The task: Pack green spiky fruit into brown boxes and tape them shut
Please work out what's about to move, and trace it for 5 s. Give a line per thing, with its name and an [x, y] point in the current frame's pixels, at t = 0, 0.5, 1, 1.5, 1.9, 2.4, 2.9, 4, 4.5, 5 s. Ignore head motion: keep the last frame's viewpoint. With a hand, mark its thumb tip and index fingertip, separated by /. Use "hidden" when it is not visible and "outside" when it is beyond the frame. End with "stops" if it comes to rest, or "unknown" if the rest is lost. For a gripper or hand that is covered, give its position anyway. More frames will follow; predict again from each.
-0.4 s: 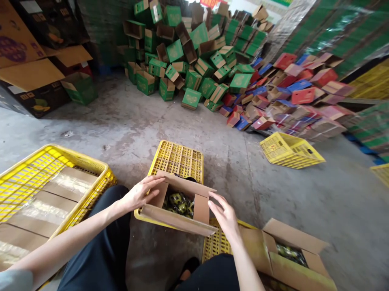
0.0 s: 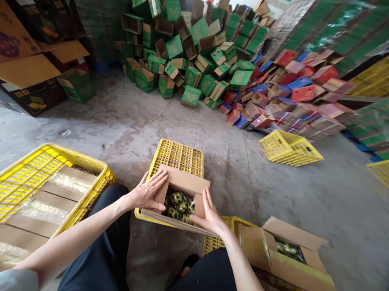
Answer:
brown cardboard box: [181, 204] [182, 205] [175, 207] [175, 214] [176, 214] [173, 211] [172, 210] [177, 214] stops
left hand: [166, 210]/[168, 176] [165, 202]/[169, 176] [139, 198]/[146, 173] [144, 203]/[156, 190] [153, 233]/[163, 188] [151, 233]/[163, 188] [146, 234]/[163, 191] [175, 200]/[174, 193] [174, 204]/[174, 193] [174, 198]/[174, 199]
right hand: [192, 212]/[204, 188] [209, 214]/[203, 191] [208, 226]/[212, 200] [209, 255]/[203, 204] [202, 260]/[196, 203] [193, 257]/[194, 201] [196, 255]/[190, 208] [191, 205]/[183, 193] [186, 208]/[182, 204] [190, 206]/[184, 205]

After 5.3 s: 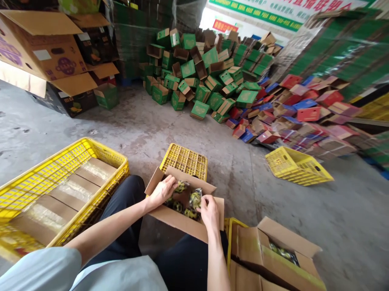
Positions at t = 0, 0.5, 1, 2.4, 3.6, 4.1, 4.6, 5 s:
wrapped green spiky fruit: [181, 187] [176, 194] [176, 195] hidden hidden hidden hidden hidden
left hand: [176, 184]/[176, 188] [169, 192]/[172, 191] [168, 190]/[173, 186] [178, 189]/[178, 187] [175, 209]/[184, 192] [176, 192]/[180, 193] [174, 207]/[183, 191] [173, 187]/[179, 183]
right hand: [203, 198]/[200, 199] [183, 210]/[184, 202] [181, 210]/[181, 202] [183, 189]/[178, 187] [190, 203]/[188, 205] [186, 204]/[184, 197] [181, 192]/[179, 191] [170, 202]/[178, 189]

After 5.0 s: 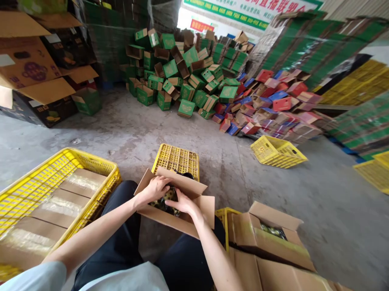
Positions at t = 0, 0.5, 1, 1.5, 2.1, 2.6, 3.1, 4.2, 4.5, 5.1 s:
left hand: [167, 186]/[172, 181] [162, 202]/[167, 197] [174, 202]/[176, 189] [165, 177]/[166, 182] [168, 180]/[171, 179] [169, 185]/[173, 184] [172, 200]/[177, 192] [184, 206]/[181, 188] [180, 196]/[176, 195] [177, 198]/[176, 195]
right hand: [165, 201]/[172, 187] [177, 202]/[174, 191] [191, 210]/[184, 200] [162, 203]/[158, 191] [167, 197]/[169, 186] [169, 199]/[174, 194] [178, 198]/[173, 194] [192, 197]/[196, 203] [191, 200]/[190, 202] [195, 202]/[194, 202]

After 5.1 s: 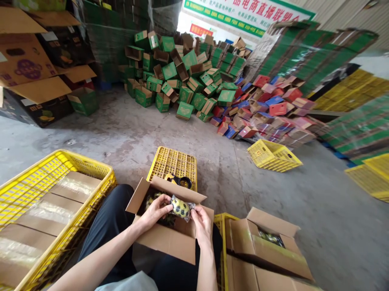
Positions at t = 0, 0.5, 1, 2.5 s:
wrapped green spiky fruit: [181, 209] [177, 207] [176, 208] [192, 217]
left hand: [174, 205]/[172, 202] [175, 210]/[174, 200] [175, 215]/[173, 198] [172, 210]/[172, 192]
right hand: [192, 209]/[191, 209] [189, 212]/[188, 209] [185, 216]/[184, 217] [196, 212]/[193, 210]

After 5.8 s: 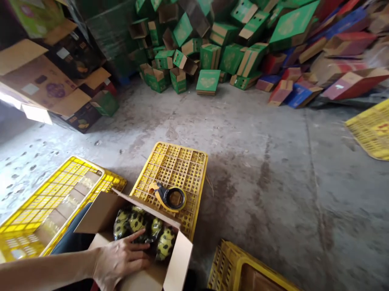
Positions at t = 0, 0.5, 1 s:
brown cardboard box: [140, 241] [127, 251] [123, 243]
left hand: outside/[152, 266] [132, 289]/[140, 273] [113, 263]/[130, 244]

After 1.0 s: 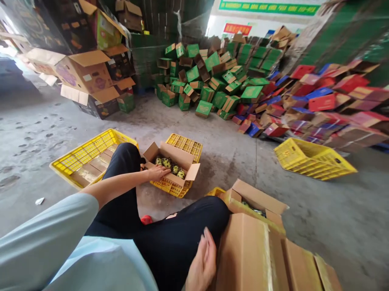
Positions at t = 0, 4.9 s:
brown cardboard box: [171, 167] [163, 177]
left hand: [162, 178]/[170, 172] [173, 176]/[176, 174]
right hand: [201, 233]/[205, 224] [176, 189]/[175, 180]

